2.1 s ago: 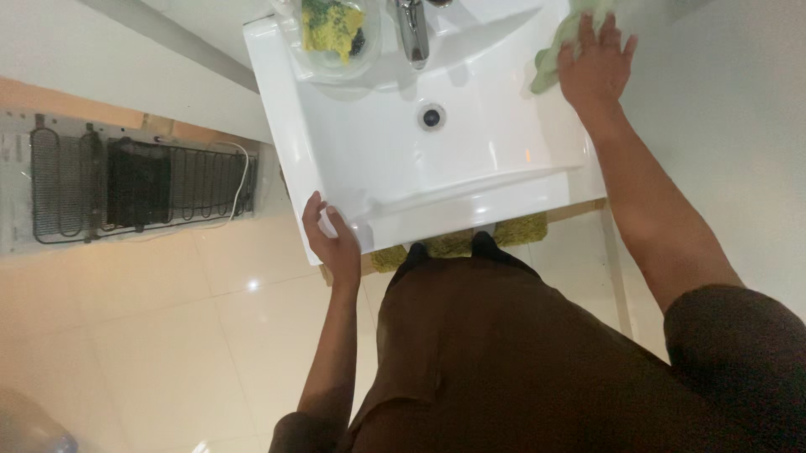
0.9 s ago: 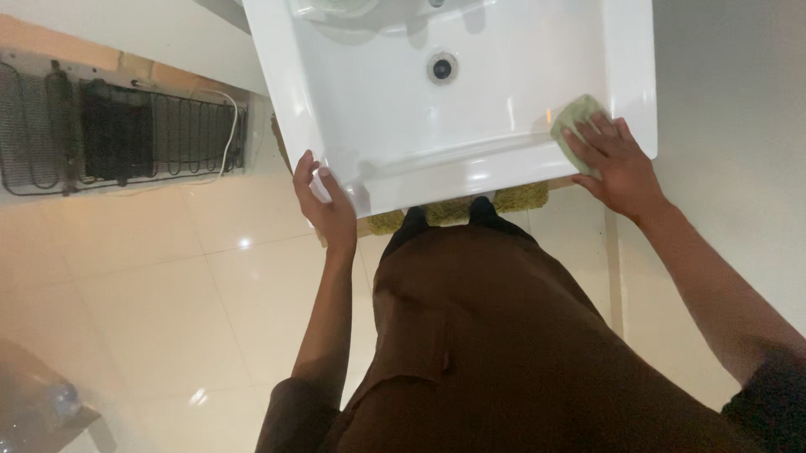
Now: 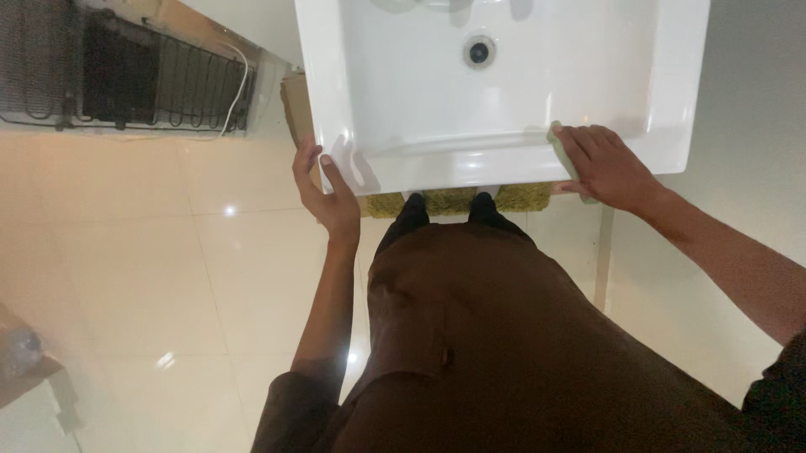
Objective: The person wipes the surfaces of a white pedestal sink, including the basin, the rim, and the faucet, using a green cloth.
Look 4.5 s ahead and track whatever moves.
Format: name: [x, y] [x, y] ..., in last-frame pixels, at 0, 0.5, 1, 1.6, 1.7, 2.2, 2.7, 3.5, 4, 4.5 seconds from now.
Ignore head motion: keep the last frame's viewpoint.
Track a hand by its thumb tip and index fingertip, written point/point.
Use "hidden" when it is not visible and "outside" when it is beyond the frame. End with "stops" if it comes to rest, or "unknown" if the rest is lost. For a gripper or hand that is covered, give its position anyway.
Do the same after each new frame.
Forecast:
light green cloth: [567, 154] [445, 161] [362, 147] [326, 165] [323, 151] [306, 49] [307, 14] [310, 66] [326, 156] [391, 183]
left hand: [325, 159]/[313, 141] [295, 175]/[285, 159] [264, 171]/[255, 159] [253, 159]/[244, 146] [251, 157]/[241, 143] [245, 143]/[232, 128] [238, 119]/[228, 105] [251, 151]/[235, 136] [288, 164]/[274, 148] [335, 152]/[324, 131]
right hand: [555, 193]/[560, 129] [439, 200]/[437, 138] [360, 207]/[345, 160] [304, 178]/[291, 139] [301, 161]/[283, 124] [273, 26]/outside outside [296, 69]/[300, 16] [315, 167]/[302, 127] [394, 215]/[380, 173]

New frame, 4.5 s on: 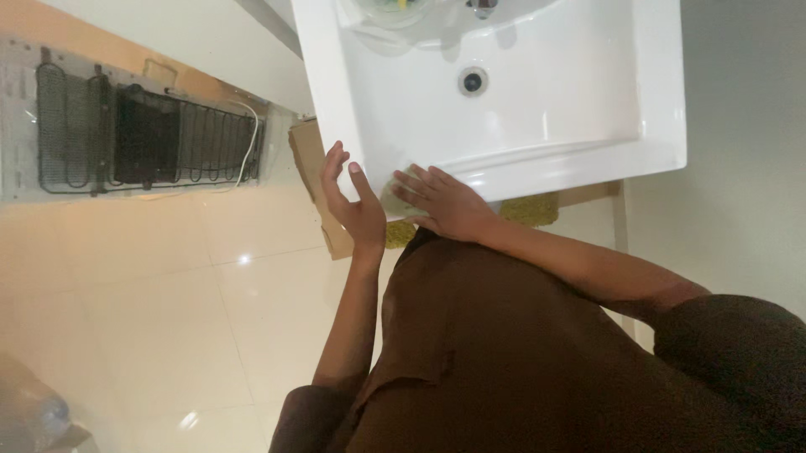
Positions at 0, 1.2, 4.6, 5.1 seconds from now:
light green cloth: [405, 194] [622, 147] hidden hidden
left hand: [353, 166]/[342, 149] [382, 144]/[373, 122] [307, 158]/[298, 144] [312, 170]/[303, 154]
right hand: [410, 224]/[394, 186] [618, 156]/[634, 128] unknown

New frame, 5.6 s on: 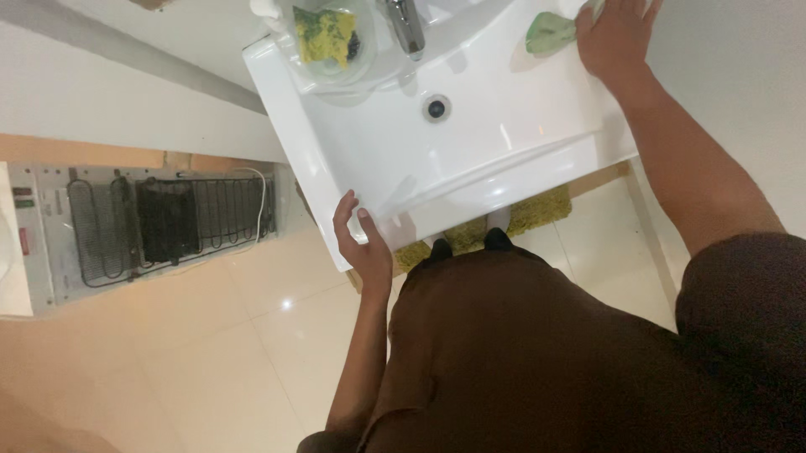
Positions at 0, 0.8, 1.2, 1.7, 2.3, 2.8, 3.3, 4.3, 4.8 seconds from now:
light green cloth: hidden [621, 142] [610, 162] [521, 180] [420, 213] [358, 230] [339, 184] [291, 83] [306, 101]
left hand: [362, 212]/[352, 195] [394, 205]/[387, 189] [398, 210]/[389, 193] [400, 217]/[390, 201] [377, 230]/[367, 216] [338, 226]/[327, 213] [300, 216]/[287, 204] [289, 195]/[275, 182] [294, 201]/[282, 188]

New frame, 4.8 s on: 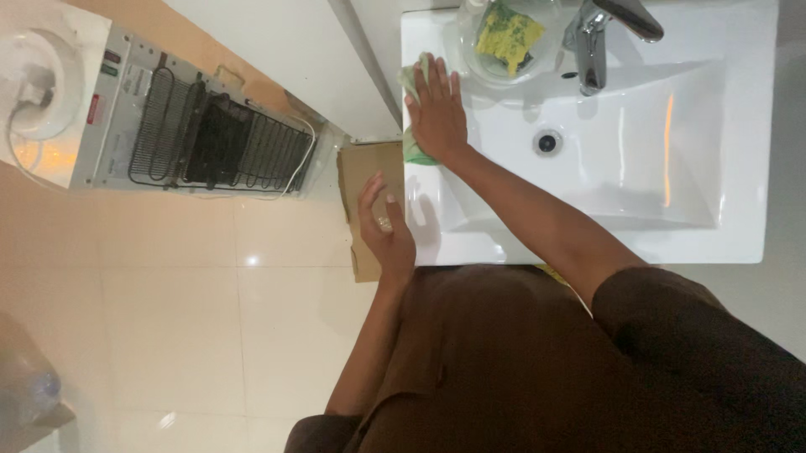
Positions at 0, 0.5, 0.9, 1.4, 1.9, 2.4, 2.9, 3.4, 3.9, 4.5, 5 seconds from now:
light green cloth: [419, 107] [403, 173] [430, 220] [507, 239] [645, 238] [697, 206] [706, 140] [739, 75] [726, 43] [616, 28] [608, 33]
left hand: [389, 197]/[384, 181] [421, 212]/[416, 195] [450, 225]/[444, 205] [488, 232]/[486, 209] [522, 224]/[523, 200] [527, 208]/[528, 184] [530, 194]/[528, 173] [530, 165]/[527, 146] [525, 152]/[522, 130] [487, 153]/[481, 131] [438, 179]/[430, 159]
right hand: [410, 98]/[420, 65] [410, 200]/[403, 156] [431, 248]/[422, 212] [505, 272]/[502, 232] [632, 256]/[647, 224] [687, 220]/[708, 191] [707, 136]/[732, 108] [736, 69]/[766, 38] [715, 37]/[748, 17] [585, 51]/[608, 12] [598, 44]/[608, 2]

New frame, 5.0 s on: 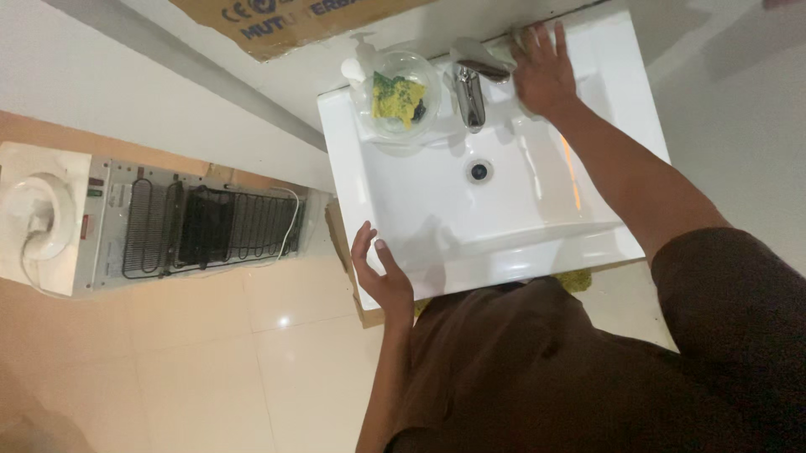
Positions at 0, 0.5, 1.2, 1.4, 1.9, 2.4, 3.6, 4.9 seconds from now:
light green cloth: [523, 63] [559, 110] [613, 180] [627, 204] [611, 256] [491, 279] [349, 259] [317, 158]
left hand: [379, 242]/[370, 226] [383, 267]/[374, 251] [408, 283]/[402, 265] [409, 284]/[403, 266] [413, 286]/[406, 268] [411, 288]/[403, 272] [301, 284]/[291, 273] [278, 261]/[272, 249]

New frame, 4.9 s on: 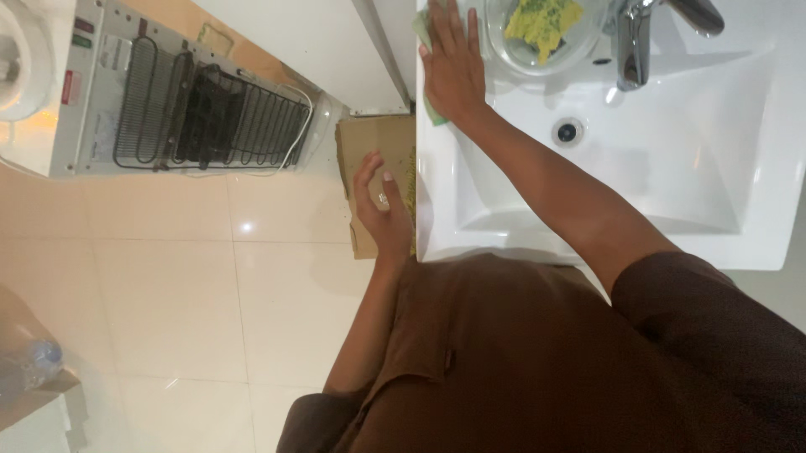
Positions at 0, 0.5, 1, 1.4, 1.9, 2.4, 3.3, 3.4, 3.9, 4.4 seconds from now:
light green cloth: [432, 63] [431, 176] [464, 222] [502, 228] [575, 231] [670, 235] [728, 171] [731, 154] [751, 57] [759, 34]
left hand: [386, 175]/[382, 158] [413, 188]/[410, 173] [471, 210]/[467, 186] [495, 215]/[493, 192] [510, 218]/[506, 197] [528, 216]/[526, 196] [554, 204]/[552, 182] [555, 202]/[552, 179] [545, 182]/[540, 160] [517, 151]/[510, 128]
right hand: [423, 51]/[431, 20] [427, 193]/[422, 155] [464, 248]/[450, 221] [500, 260]/[489, 225] [573, 257]/[567, 225] [661, 252]/[667, 220] [727, 175]/[751, 141] [732, 159]/[757, 124] [747, 66]/[783, 33] [784, 28]/outside

